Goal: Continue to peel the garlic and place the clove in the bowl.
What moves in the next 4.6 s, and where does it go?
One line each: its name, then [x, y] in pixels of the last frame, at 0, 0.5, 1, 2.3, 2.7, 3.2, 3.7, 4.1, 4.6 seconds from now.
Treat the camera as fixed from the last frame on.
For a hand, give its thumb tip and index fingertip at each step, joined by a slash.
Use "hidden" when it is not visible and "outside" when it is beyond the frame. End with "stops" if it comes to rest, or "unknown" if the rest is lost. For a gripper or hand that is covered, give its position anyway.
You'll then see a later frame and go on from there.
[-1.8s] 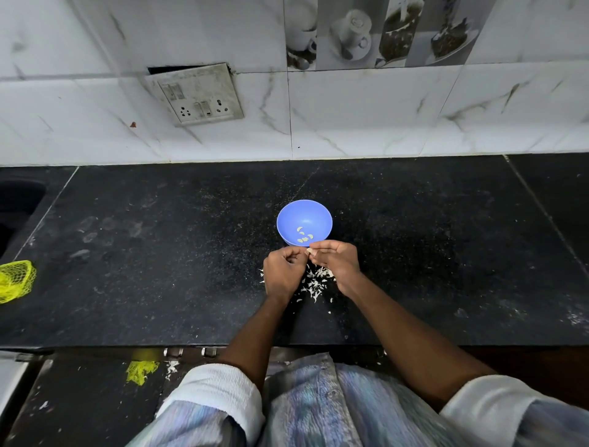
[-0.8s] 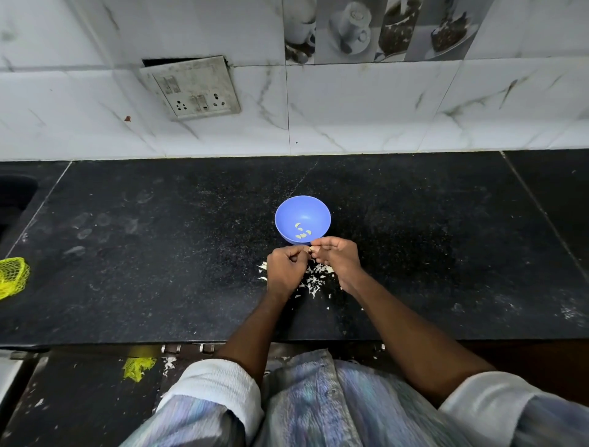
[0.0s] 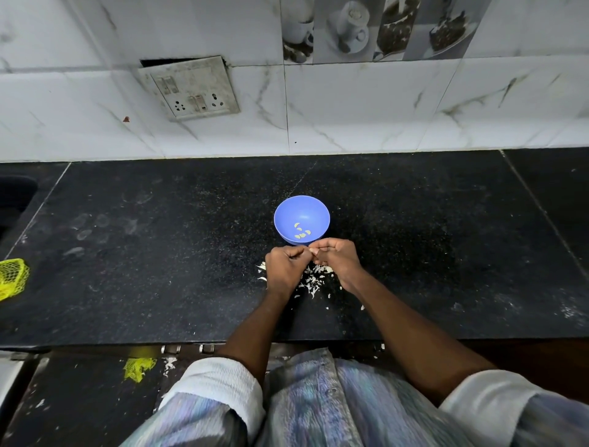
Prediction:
left hand: [310, 251]/[310, 258] [307, 252]/[311, 256] [307, 264]/[306, 261] [308, 255]/[311, 253] stops

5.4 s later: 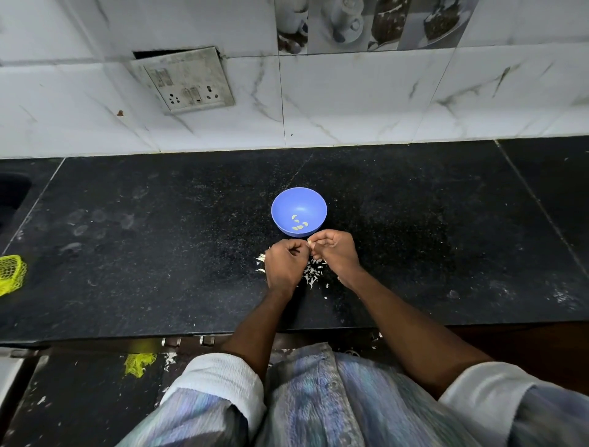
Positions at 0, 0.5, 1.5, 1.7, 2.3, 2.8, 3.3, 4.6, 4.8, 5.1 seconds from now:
left hand: [305, 247]/[308, 247] [307, 247]/[307, 254] [307, 246]/[308, 247] [312, 252]/[306, 249] [300, 250]/[305, 245] [308, 253]/[311, 247] [306, 253]/[309, 249] [301, 249]/[307, 253] [299, 250]/[302, 262] [300, 248]/[302, 259]

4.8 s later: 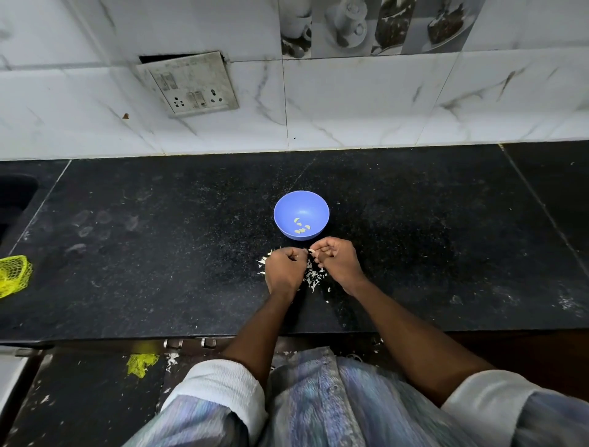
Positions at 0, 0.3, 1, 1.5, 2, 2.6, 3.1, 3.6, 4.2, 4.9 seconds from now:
left hand: [301, 253]/[303, 265] [302, 251]/[304, 262] [305, 253]/[309, 253] [308, 254]/[310, 260] [310, 253]/[313, 254] [305, 252]/[307, 249] [306, 249]/[308, 247] [309, 249]/[308, 250] [307, 247]/[308, 246] [304, 253]/[304, 250]

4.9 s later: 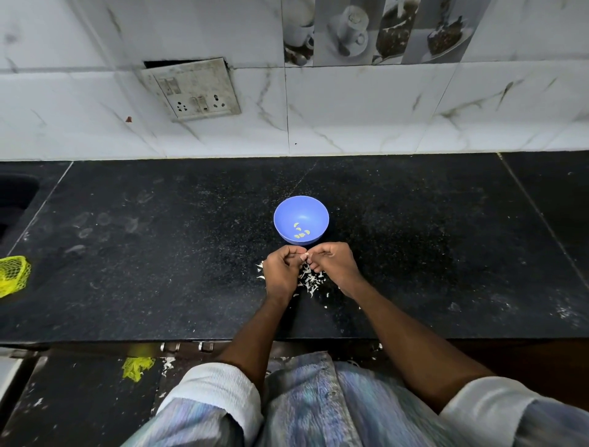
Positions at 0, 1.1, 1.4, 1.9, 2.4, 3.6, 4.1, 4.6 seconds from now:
left hand: [303, 258]/[303, 255] [298, 257]/[304, 253] [297, 258]/[305, 253] [298, 257]/[303, 252] [302, 259]/[305, 250] [292, 266]/[301, 263] [299, 272]/[298, 262] [290, 268]/[297, 263]
right hand: [313, 259]/[308, 258] [313, 254]/[307, 257] [314, 252]/[309, 256] [310, 256]/[310, 258] [312, 257]/[311, 256] [321, 269]/[313, 269] [313, 260]/[310, 261] [314, 266]/[309, 263]

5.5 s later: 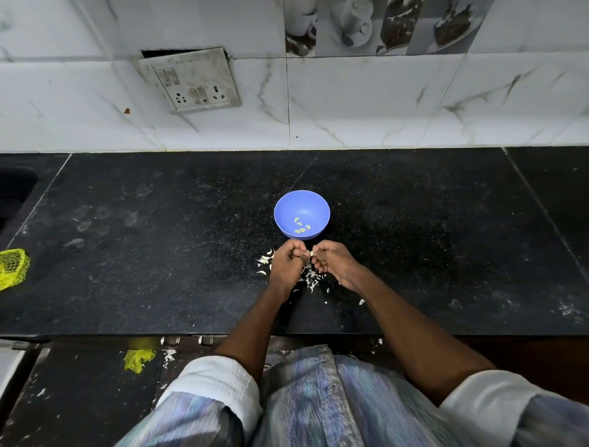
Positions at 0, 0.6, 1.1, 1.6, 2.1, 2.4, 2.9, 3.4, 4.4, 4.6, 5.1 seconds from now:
garlic clove: [311, 253] [307, 253] [311, 252] [308, 254] [309, 252] [311, 251] [316, 246] [320, 244] [310, 221] [307, 228] [306, 226]
left hand: [305, 259]/[306, 256] [299, 257]/[302, 248] [305, 253]/[309, 245] [295, 249]/[300, 242] [299, 248]/[302, 241] [299, 248]/[303, 241] [304, 255]/[309, 251] [312, 249]/[313, 252] [295, 241]/[298, 253] [284, 251]/[291, 245] [245, 274]/[257, 256]
right hand: [314, 252]/[311, 257] [313, 253]/[310, 257] [313, 251]/[310, 252] [312, 262]/[306, 252] [314, 260]/[308, 250] [313, 257]/[310, 249] [318, 253]/[316, 249] [320, 244]/[320, 256] [314, 223]/[317, 232] [311, 229]/[310, 219] [277, 266]/[268, 262]

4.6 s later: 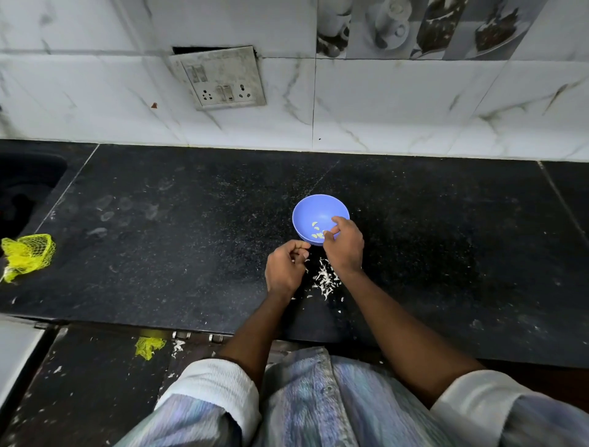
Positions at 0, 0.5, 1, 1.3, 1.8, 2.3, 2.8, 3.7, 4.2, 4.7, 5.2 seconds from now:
garlic clove: hidden hidden [286, 262] [290, 257] [307, 260] [322, 256] [322, 256] [319, 257] [321, 261] stops
left hand: [301, 256]/[308, 250] [260, 275]/[274, 258] [273, 275]/[279, 266] [273, 266]/[283, 257] [304, 260]/[304, 261] [315, 259]/[319, 256] [312, 253]/[316, 266] [316, 263]/[320, 257] [318, 269]/[321, 262] [318, 268]/[318, 265] [313, 265]/[320, 264]
right hand: [330, 235]/[329, 225] [293, 270]/[284, 265] [302, 270]/[287, 264] [302, 267]/[293, 258] [308, 265]/[312, 256] [323, 264]/[323, 257] [327, 259]/[324, 253] [325, 261]/[321, 262] stops

